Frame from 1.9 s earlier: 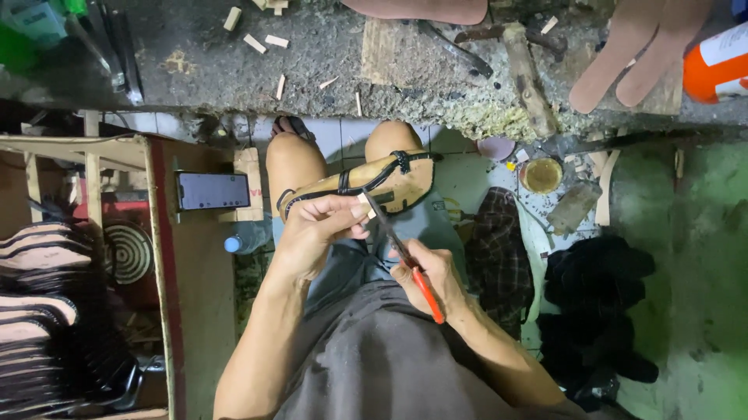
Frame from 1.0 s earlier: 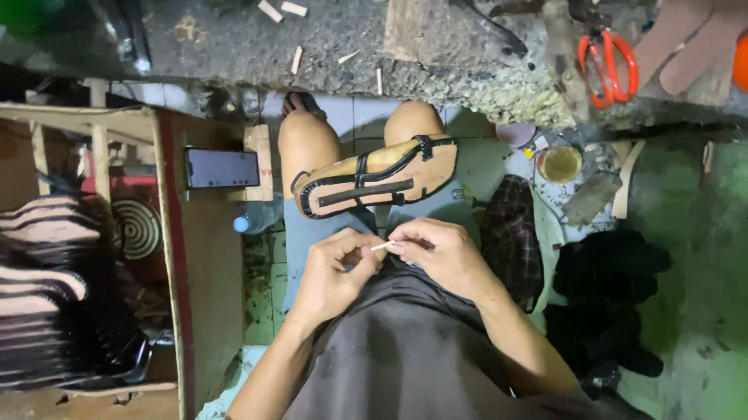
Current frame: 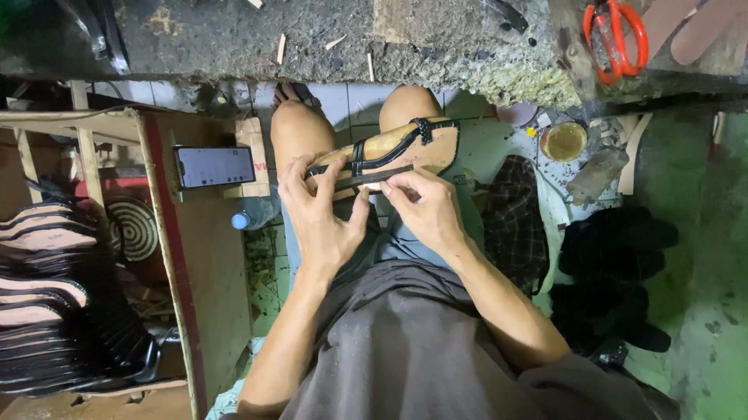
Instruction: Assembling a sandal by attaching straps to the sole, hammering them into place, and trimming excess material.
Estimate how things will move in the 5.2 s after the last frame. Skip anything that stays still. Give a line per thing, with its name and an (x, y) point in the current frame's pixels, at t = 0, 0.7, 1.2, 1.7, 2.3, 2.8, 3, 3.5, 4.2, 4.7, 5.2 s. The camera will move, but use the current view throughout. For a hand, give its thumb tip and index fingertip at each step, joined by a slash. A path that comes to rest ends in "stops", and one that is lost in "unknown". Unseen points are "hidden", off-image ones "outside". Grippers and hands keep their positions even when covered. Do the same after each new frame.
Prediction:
black-strapped sandal on a wooden last: (381, 159) (367, 164) (360, 160) (377, 158) stops
orange-handled scissors: (610, 19) (610, 19) (610, 19) (610, 19) (610, 19) (610, 19) (610, 19) (668, 33) (428, 253) (424, 254) (481, 153)
small beige filler strip: outside outside outside (391, 159) (376, 169) (383, 192) (381, 191) (386, 201) (390, 183) (384, 186) (376, 179)
left hand: (363, 191)/(343, 159) (383, 182)/(328, 149) (383, 173)/(326, 152) (383, 193)/(331, 149) (360, 170)/(338, 153) (371, 193)/(368, 176) (365, 189)/(357, 173) (372, 190)/(374, 177) (375, 171)/(367, 160) (373, 171)/(368, 160) (364, 167)/(363, 150)
right hand: (385, 187)/(387, 184) (389, 123)/(393, 125) outside (398, 156)/(390, 153) (390, 166)/(383, 141) (393, 190)/(392, 168) (452, 137)/(448, 129) (660, 26)/(668, 11) (414, 263)/(399, 237) (409, 259)/(399, 235) (470, 138)/(482, 114)

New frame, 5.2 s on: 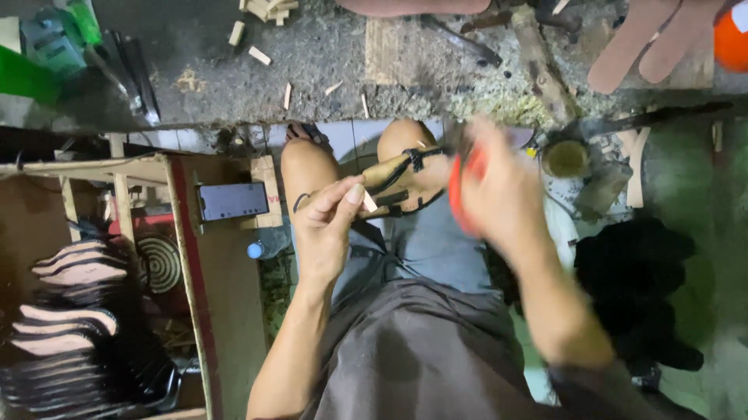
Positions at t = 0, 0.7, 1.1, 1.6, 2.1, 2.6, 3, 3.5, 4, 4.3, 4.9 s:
orange-handled scissors: (465, 173) (541, 40) stops
small beige filler strip: (368, 201) (389, 201) (369, 202) (373, 197) (373, 199) (367, 193) hidden hidden hidden hidden hidden
pink sole sheet: (415, 5) hidden hidden hidden (411, 5) (357, 9) (405, 169) (393, 182) (395, 188) (398, 189) (384, 181)
left hand: (358, 192)/(357, 176) (348, 219)/(336, 203) (349, 208)/(340, 193) (361, 198)/(342, 195) (320, 203)/(320, 190) (311, 205)/(314, 201) (286, 218)/(310, 191) (320, 211)/(313, 188) (342, 202)/(305, 185) (340, 196)/(299, 173) (333, 192)/(289, 165)
right hand: (451, 160)/(461, 139) (391, 206)/(394, 203) (378, 197)/(378, 195) (379, 194)/(397, 199) (398, 42)/(400, 34) (382, 13)/(359, 7) (407, 181)/(413, 175) (392, 196)/(402, 193) (450, 168)/(450, 179) (454, 172)/(459, 192) (438, 158)/(450, 159)

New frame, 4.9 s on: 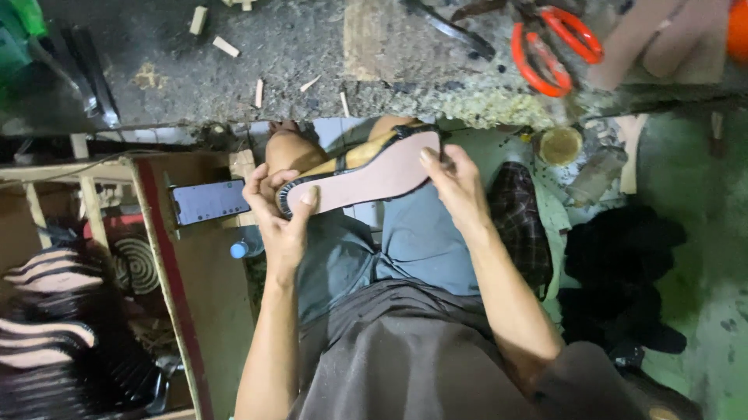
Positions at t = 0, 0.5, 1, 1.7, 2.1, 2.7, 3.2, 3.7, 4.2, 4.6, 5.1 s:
black-strapped sandal on a wooden last: (360, 170) (365, 260) (347, 277) (354, 240) (354, 230) (312, 210) (308, 213) (317, 219) (324, 232) (326, 235) (331, 216)
pink sole sheet: (367, 178) (367, 267) (354, 284) (356, 243) (354, 234) (309, 202) (309, 216) (322, 224) (330, 246) (329, 242) (336, 223)
left hand: (311, 194)/(261, 167) (337, 242)/(339, 214) (338, 265)/(314, 249) (358, 270)/(331, 242) (360, 260)/(328, 228) (280, 224)/(266, 187) (319, 245)/(280, 194) (336, 231)/(291, 214) (342, 246)/(308, 227) (321, 232)/(314, 217) (346, 245)/(311, 213)
right hand: (423, 155)/(436, 154) (368, 242)/(366, 213) (326, 241)/(328, 238) (369, 256)/(367, 236) (354, 239)/(372, 234) (366, 182)/(362, 166) (338, 227)/(321, 190) (332, 224)/(329, 188) (338, 236)/(340, 204) (342, 234)/(340, 203) (358, 220)/(377, 173)

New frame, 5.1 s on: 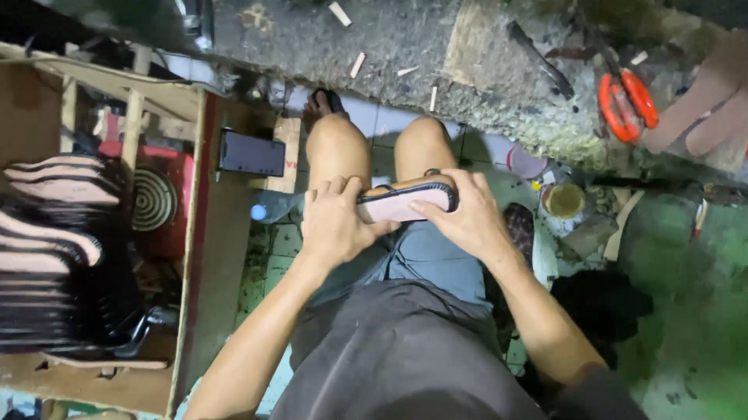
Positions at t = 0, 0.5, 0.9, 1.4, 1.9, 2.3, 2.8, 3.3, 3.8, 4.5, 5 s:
black-strapped sandal on a wooden last: (386, 201) (381, 200) (386, 194) (371, 181) (380, 197) (379, 187) (391, 196) (390, 196) (418, 212) (410, 220) (404, 221)
orange-handled scissors: (617, 79) (617, 79) (617, 79) (617, 79) (617, 79) (617, 79) (617, 79) (617, 79) (617, 79) (703, 46) (679, 46)
pink sole sheet: (388, 209) (383, 202) (386, 194) (353, 190) (379, 222) (378, 212) (400, 213) (381, 216) (419, 217) (414, 223) (407, 221)
wooden-handled hammer: (588, 93) (588, 93) (588, 93) (588, 93) (588, 93) (588, 93) (588, 93) (588, 93) (595, 96) (604, 99) (569, 310)
left hand: (394, 231)/(366, 193) (408, 215)/(377, 181) (405, 214)/(380, 180) (371, 198)/(350, 177) (373, 235)/(363, 187) (383, 222)/(372, 179) (409, 226)/(409, 160) (436, 210)/(434, 174) (448, 203)/(423, 175) (429, 215)/(414, 184) (425, 213)/(399, 183)
right hand: (413, 210)/(437, 174) (422, 182)/(432, 160) (412, 195)/(437, 159) (366, 259)/(409, 189) (395, 229)/(402, 171) (383, 213)/(402, 166) (423, 212)/(437, 162) (431, 205)/(445, 171) (586, 126)/(568, 144) (600, 88)/(628, 102) (500, 250)/(483, 234)

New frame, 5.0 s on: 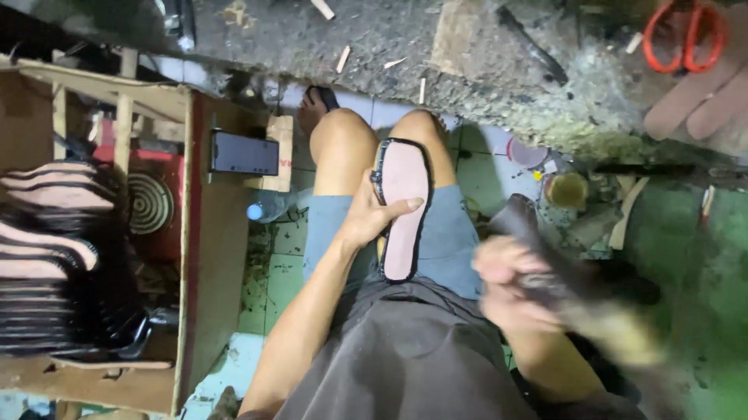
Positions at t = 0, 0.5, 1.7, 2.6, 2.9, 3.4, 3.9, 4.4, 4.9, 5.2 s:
black-strapped sandal on a wooden last: (400, 210) (403, 210) (369, 213) (380, 204) (378, 203) (383, 197) (373, 202) (370, 198) (366, 200) (344, 217)
pink sole sheet: (403, 210) (405, 212) (364, 227) (367, 213) (378, 217) (386, 218) (379, 220) (374, 208) (365, 210) (345, 224)
wooden-handled hammer: (567, 297) (442, 186) (572, 81) stops
left hand: (421, 201)/(394, 172) (413, 193)/(398, 174) (330, 234)/(323, 197) (369, 226)/(348, 192) (375, 232)/(358, 187) (377, 218)/(359, 185) (371, 213)/(351, 186) (347, 160)/(339, 187) (288, 156)/(309, 185) (277, 135)/(293, 172)
right hand: (496, 237)/(479, 221) (444, 200)/(450, 204) (493, 130)/(500, 106) (359, 208)/(359, 181) (379, 217)/(395, 176) (395, 215)/(401, 178) (400, 208)/(393, 179) (391, 198)/(390, 177) (392, 203)/(394, 178) (372, 267)/(392, 206)

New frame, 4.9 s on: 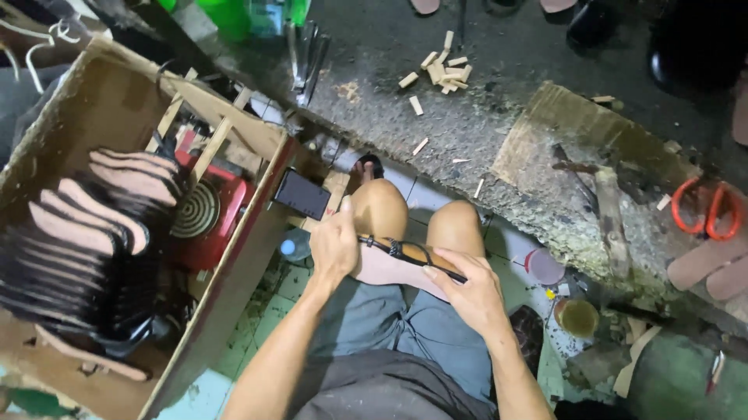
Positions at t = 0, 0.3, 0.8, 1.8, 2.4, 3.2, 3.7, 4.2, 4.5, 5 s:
black-strapped sandal on a wooden last: (403, 264) (379, 273) (399, 296) (436, 312) (448, 248) (464, 255) (456, 287) (429, 288) stops
pink sole sheet: (400, 272) (378, 280) (405, 298) (437, 315) (451, 258) (466, 264) (462, 292) (433, 289) stops
wooden-handled hammer: (611, 217) (611, 217) (611, 217) (611, 217) (606, 220) (535, 287) (518, 308) (502, 301) (560, 409) (488, 308)
left hand: (350, 206)/(354, 236) (346, 187)/(345, 221) (412, 303)/(383, 246) (444, 357)/(437, 303) (439, 272)/(435, 228) (452, 274)/(450, 233) (466, 287)/(458, 249) (427, 271)/(424, 257) (421, 267)/(421, 255) (425, 267)/(416, 254)
right hand: (426, 272)/(433, 251) (393, 329)/(423, 276) (424, 330)/(431, 298) (480, 293)/(480, 303) (590, 245)/(595, 241) (525, 300)/(517, 312) (512, 315)/(504, 332) (485, 308)/(487, 316) (492, 341)/(487, 356) (473, 320)/(482, 323)

